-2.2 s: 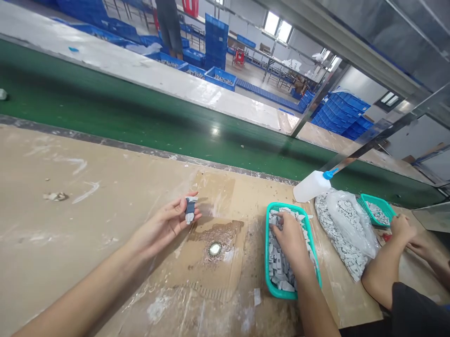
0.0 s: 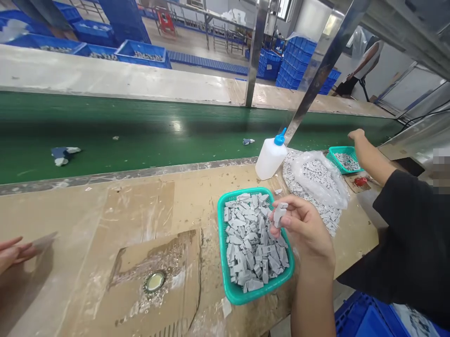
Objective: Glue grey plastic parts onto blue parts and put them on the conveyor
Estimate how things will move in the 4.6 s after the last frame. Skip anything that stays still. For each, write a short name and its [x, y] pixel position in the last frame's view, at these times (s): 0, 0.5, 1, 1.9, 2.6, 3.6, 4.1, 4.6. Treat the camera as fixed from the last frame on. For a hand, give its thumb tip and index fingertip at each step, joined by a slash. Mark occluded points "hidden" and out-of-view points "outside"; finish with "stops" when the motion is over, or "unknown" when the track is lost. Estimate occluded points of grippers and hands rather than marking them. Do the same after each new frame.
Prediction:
blue plastic part with grey tip: [247, 141] [247, 141] [247, 141] [210, 141] [52, 216] [8, 304] [87, 265] [104, 273]
small grey plastic part: [279, 215] [281, 214] hidden hidden [236, 226] [154, 282] [140, 295] [142, 290]
right hand: [281, 219]/[274, 207] [277, 215]/[275, 206] [280, 211]/[277, 211] [244, 223]/[235, 224] [230, 232]/[232, 224] [161, 294]/[158, 281] [161, 297]/[128, 305] [158, 296]/[134, 290]

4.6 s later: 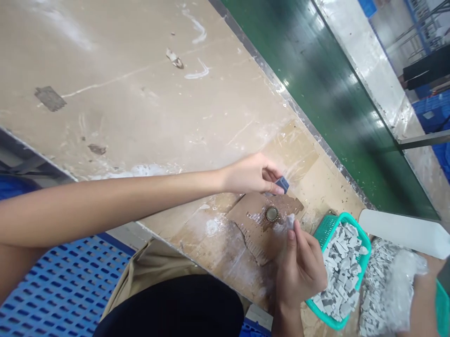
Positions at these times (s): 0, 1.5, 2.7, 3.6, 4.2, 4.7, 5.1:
blue plastic part with grey tip: [282, 184] [278, 212] [279, 219] [271, 243] [267, 252] [256, 201] [243, 136]
small grey plastic part: [290, 222] [274, 214] [277, 224] [267, 255] [266, 266] [255, 213] [245, 142]
left hand: [284, 198]/[287, 193] [297, 222]/[299, 206] [313, 204]/[307, 220] [296, 266]/[308, 272] [276, 245]/[305, 277] [304, 238]/[291, 227] [296, 167]/[282, 154]
right hand: [290, 235]/[296, 222] [296, 236]/[309, 214] [297, 238]/[310, 230] [278, 254]/[303, 234] [278, 257]/[299, 234] [294, 248]/[322, 223] [336, 248]/[327, 233]

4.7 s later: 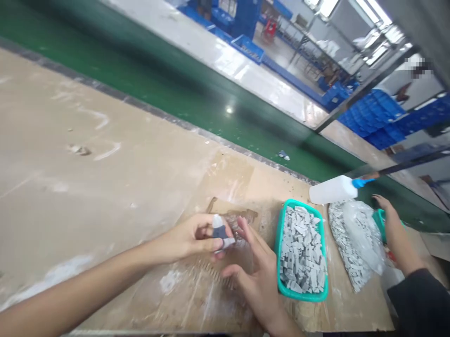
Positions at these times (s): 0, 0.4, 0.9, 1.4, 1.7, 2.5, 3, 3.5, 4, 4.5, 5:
blue plastic part with grey tip: [219, 231] [188, 178] [210, 125] [182, 104] stops
blue plastic part with grey tip: [283, 155] [283, 155] [283, 155] [283, 155] [277, 149] [225, 207] [194, 197] [191, 200] [192, 205] [218, 233] [222, 238]
small grey plastic part: [228, 242] [196, 182] [213, 122] [187, 101] stops
small grey plastic part: hidden hidden hidden hidden [284, 215] [263, 246] [243, 237] [242, 234] [236, 235] [254, 238] [243, 239]
left hand: [231, 245]/[230, 241] [220, 190]/[212, 184] [228, 119]/[222, 122] [262, 143]/[260, 135] [267, 148]/[263, 145] [228, 203]/[232, 194] [213, 191]/[217, 184] [216, 198]/[219, 194] [216, 202]/[219, 197] [226, 243]/[232, 229] [226, 245]/[233, 239]
right hand: [232, 257]/[243, 225] [294, 233]/[284, 225] [281, 235]/[273, 231] [282, 228]/[276, 228] [304, 224]/[293, 220] [264, 261]/[258, 249] [239, 247]/[238, 237] [239, 247]/[236, 236] [236, 246]/[228, 236] [252, 246]/[247, 235] [245, 249]/[235, 239]

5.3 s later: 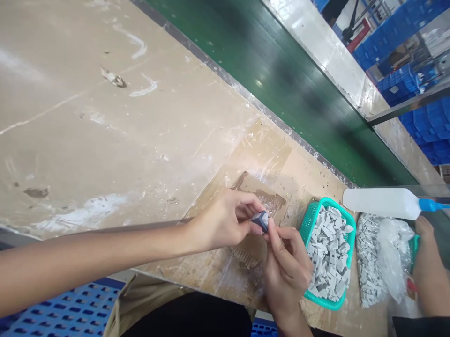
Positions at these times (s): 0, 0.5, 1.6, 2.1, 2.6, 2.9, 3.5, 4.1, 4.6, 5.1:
blue plastic part with grey tip: [259, 221] [277, 234] [312, 154] [346, 89] [339, 85] outside stops
blue plastic part with grey tip: hidden hidden hidden hidden hidden hidden outside outside [412, 172] [362, 156]
small grey plastic part: [265, 218] [300, 234] [340, 159] [366, 92] [349, 90] [337, 7] stops
left hand: [261, 229]/[264, 221] [269, 229]/[260, 223] [286, 141]/[265, 133] [302, 91]/[293, 89] [300, 78]/[286, 84] [291, 88]/[276, 90] [241, 148]/[243, 145] [284, 142]/[281, 141] [333, 159]/[347, 156] [334, 151]/[331, 145]
right hand: [273, 240]/[267, 223] [279, 233]/[269, 203] [321, 224]/[315, 220] [329, 222]/[325, 222] [331, 225]/[330, 216] [326, 226]/[323, 217] [334, 230]/[324, 218] [324, 228]/[325, 223] [318, 230]/[322, 224] [339, 230]/[329, 219]

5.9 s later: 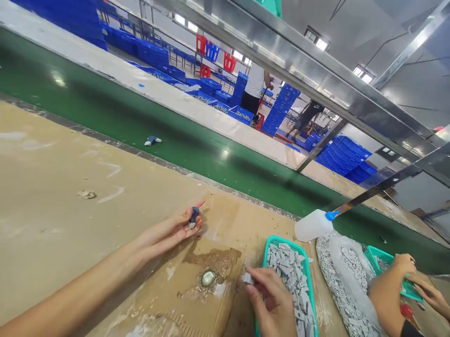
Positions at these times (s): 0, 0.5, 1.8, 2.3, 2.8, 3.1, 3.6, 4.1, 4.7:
blue plastic part with grey tip: [193, 216] [166, 224] [197, 239] [209, 271] [205, 271] [203, 265] [190, 262] [195, 249] [220, 233]
small grey plastic part: [247, 278] [227, 273] [218, 274] [216, 269] [207, 266] [202, 257] [193, 248] [198, 238] [221, 225]
left hand: [196, 213]/[203, 205] [194, 219]/[196, 217] [203, 248]/[207, 239] [204, 276]/[215, 269] [202, 275]/[212, 275] [209, 275]/[215, 266] [202, 261]/[208, 266] [202, 268]/[203, 263] [194, 246]/[200, 227]
right hand: [252, 283]/[246, 271] [234, 283]/[241, 268] [224, 283]/[223, 268] [228, 281]/[218, 268] [224, 285]/[208, 268] [220, 280]/[206, 259] [215, 273]/[207, 249] [198, 285]/[203, 248] [272, 266]/[267, 257]

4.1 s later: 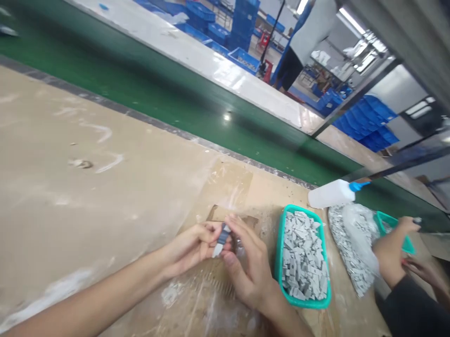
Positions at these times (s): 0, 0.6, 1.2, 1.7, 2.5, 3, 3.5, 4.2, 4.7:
blue plastic part with grey tip: [223, 237] [257, 224] [278, 165] [289, 137] stops
blue plastic part with grey tip: hidden hidden hidden [357, 185] [357, 185] [352, 177] [368, 229] [166, 237] [165, 225]
small grey plastic part: [226, 227] [201, 194] [213, 148] [198, 132] [168, 101] stops
small grey plastic part: hidden hidden [287, 221] [296, 226] [315, 224] [330, 222] [323, 224] [243, 241] [230, 243]
left hand: [226, 239]/[226, 234] [213, 215]/[216, 197] [237, 163]/[231, 149] [251, 149]/[247, 142] [298, 170]/[293, 166] [300, 167]/[297, 166] [265, 190]/[256, 182] [226, 205]/[225, 195] [225, 202]/[228, 198]
right hand: [227, 260]/[226, 223] [288, 230]/[282, 222] [287, 227]/[282, 218] [295, 225]/[295, 225] unknown

